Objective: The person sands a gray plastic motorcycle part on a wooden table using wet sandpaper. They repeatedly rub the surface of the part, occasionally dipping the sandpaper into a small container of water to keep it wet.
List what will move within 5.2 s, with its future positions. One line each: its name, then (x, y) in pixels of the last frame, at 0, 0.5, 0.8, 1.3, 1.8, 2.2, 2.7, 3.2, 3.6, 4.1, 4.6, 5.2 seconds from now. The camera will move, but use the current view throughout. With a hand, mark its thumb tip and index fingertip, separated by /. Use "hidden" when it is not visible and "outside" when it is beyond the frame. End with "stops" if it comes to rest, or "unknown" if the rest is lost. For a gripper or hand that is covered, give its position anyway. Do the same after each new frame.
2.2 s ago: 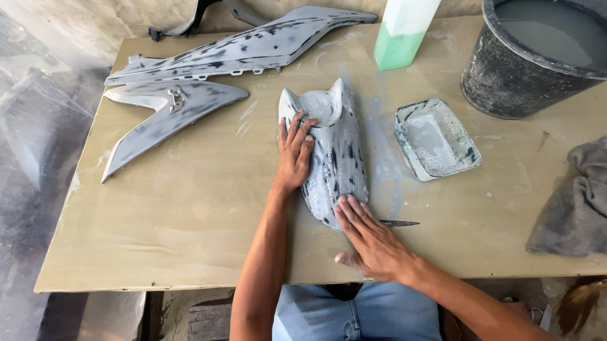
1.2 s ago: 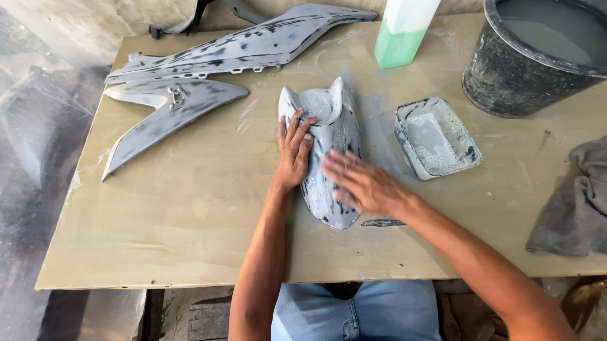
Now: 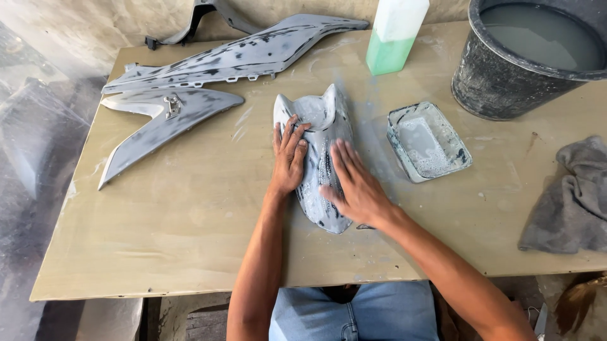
small piece of wet sandpaper: hidden hidden hidden hidden hidden hidden hidden hidden hidden (349, 198) (418, 130) (420, 128)
left hand: (304, 140)/(311, 125) (305, 141)/(312, 125) (305, 141)/(312, 125) (306, 141)/(312, 124) (304, 142)/(308, 122) (305, 143)/(308, 124) (309, 142)/(308, 122) (319, 144)/(311, 123) (321, 145)/(311, 121) (339, 157)/(313, 124) (328, 172)/(322, 134) (324, 191)/(315, 132)
right hand: (321, 187)/(331, 146) (316, 176)/(324, 137) (318, 190)/(330, 147) (325, 221)/(333, 178) (310, 175)/(316, 135) (329, 243)/(326, 199) (326, 176)/(332, 139) (333, 179)/(330, 145) (342, 175)/(330, 149) (356, 200)/(346, 187) (416, 132)/(415, 127) (424, 130)/(418, 126)

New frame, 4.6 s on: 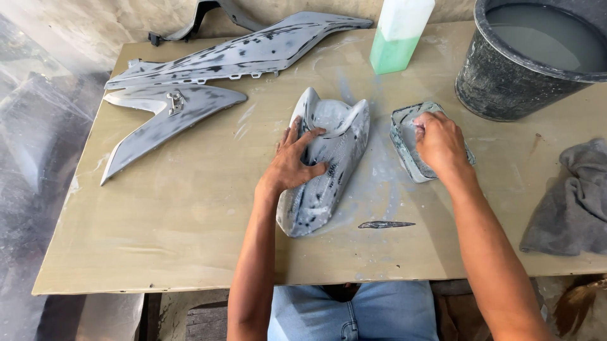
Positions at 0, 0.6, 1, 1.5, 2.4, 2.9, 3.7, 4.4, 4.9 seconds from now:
gray plastic motorcycle fender: (322, 163) (319, 159) (311, 160) (310, 160) (312, 158) stops
left hand: (329, 169)/(324, 131) (324, 188)/(316, 129) (334, 190)/(313, 126) (332, 188)/(313, 125) (327, 153)/(319, 126) (320, 146)/(318, 127) (331, 174)/(325, 129) (321, 157)/(324, 130) (324, 167)/(324, 130)
right hand: (418, 130)/(416, 126) (426, 128)/(420, 124) (339, 149)/(317, 135) (330, 164)/(327, 137) (339, 171)/(356, 137) (323, 197)/(334, 155) (332, 188)/(343, 148) (329, 188)/(341, 149) (338, 179)/(348, 143)

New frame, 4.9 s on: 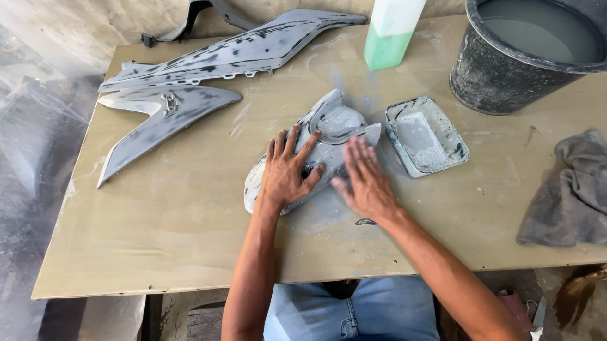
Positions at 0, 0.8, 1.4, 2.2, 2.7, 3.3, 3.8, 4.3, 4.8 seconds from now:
left hand: (321, 167)/(320, 129) (326, 177)/(320, 130) (320, 193)/(314, 129) (315, 190)/(308, 125) (310, 194)/(310, 129) (307, 200)/(320, 141) (322, 197)/(321, 144) (325, 152)/(319, 145) (322, 152)/(322, 136)
right hand: (335, 179)/(345, 143) (345, 169)/(360, 137) (340, 176)/(340, 144) (343, 170)/(348, 134) (342, 174)/(348, 138) (338, 181)/(350, 146) (326, 198)/(345, 160) (347, 182)/(361, 151) (325, 205)/(331, 167)

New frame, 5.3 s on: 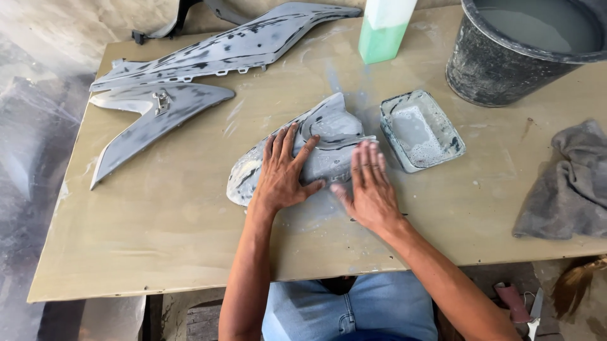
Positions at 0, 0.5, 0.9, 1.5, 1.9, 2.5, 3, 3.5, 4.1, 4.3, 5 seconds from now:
left hand: (324, 187)/(317, 136) (306, 202)/(304, 136) (305, 195)/(304, 130) (299, 188)/(305, 130) (313, 183)/(313, 127) (341, 191)/(329, 133) (339, 193)/(335, 136) (335, 194)/(332, 137) (336, 188)/(335, 141) (340, 186)/(334, 143) (320, 137)/(316, 116)
right hand: (335, 187)/(355, 150) (344, 182)/(351, 149) (348, 173)/(353, 139) (376, 159)/(351, 142) (369, 156)/(351, 147) (356, 177)/(337, 165) (362, 176)/(347, 158) (367, 166)/(351, 154) (352, 184)/(342, 167) (355, 188)/(356, 160) (332, 189)/(333, 158)

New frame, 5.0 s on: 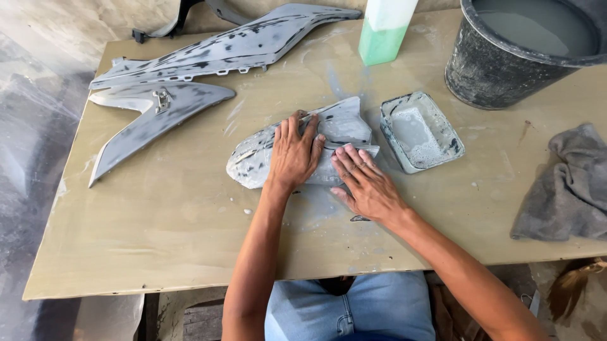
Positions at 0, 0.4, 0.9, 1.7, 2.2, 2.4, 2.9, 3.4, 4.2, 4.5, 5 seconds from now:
small piece of wet sandpaper: hidden hidden hidden hidden hidden (346, 148) (352, 137) (343, 143) (329, 153) stops
left hand: (322, 136)/(318, 115) (315, 136)/(315, 115) (305, 135)/(303, 118) (312, 141)/(310, 123) (320, 147)/(316, 125) (318, 148)/(316, 128) (333, 186)/(322, 129) (328, 183)/(317, 132) (313, 145)/(317, 129) stops
right hand: (333, 188)/(334, 158) (328, 181)/(327, 154) (324, 179)/(320, 153) (358, 168)/(348, 149) (356, 157)/(348, 143) (352, 159)/(339, 149) (363, 154)/(349, 138) (354, 160)/(339, 140) (342, 162)/(327, 154) (356, 158)/(344, 142) (342, 173)/(326, 155)

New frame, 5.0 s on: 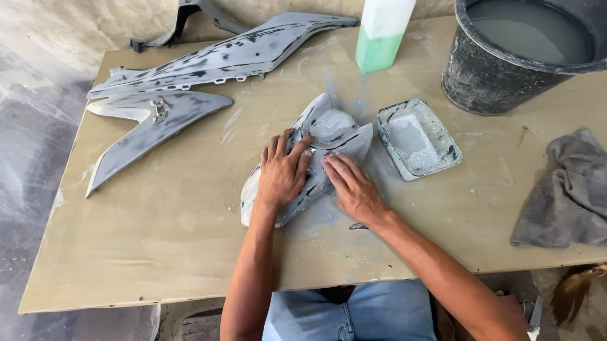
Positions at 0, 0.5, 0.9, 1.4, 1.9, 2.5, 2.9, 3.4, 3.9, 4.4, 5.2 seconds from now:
small piece of wet sandpaper: (326, 158) (325, 159) (324, 160) hidden hidden (350, 142) (351, 143) (353, 144) (350, 142) stops
right hand: (339, 179)/(322, 162) (346, 174)/(330, 156) (335, 177)/(322, 162) (337, 176)/(322, 162) (346, 173)/(329, 155) (358, 164)/(345, 144) (359, 165)/(344, 146) (365, 161)/(350, 147) (358, 162)/(347, 146) (350, 171)/(337, 152) (356, 169)/(344, 145)

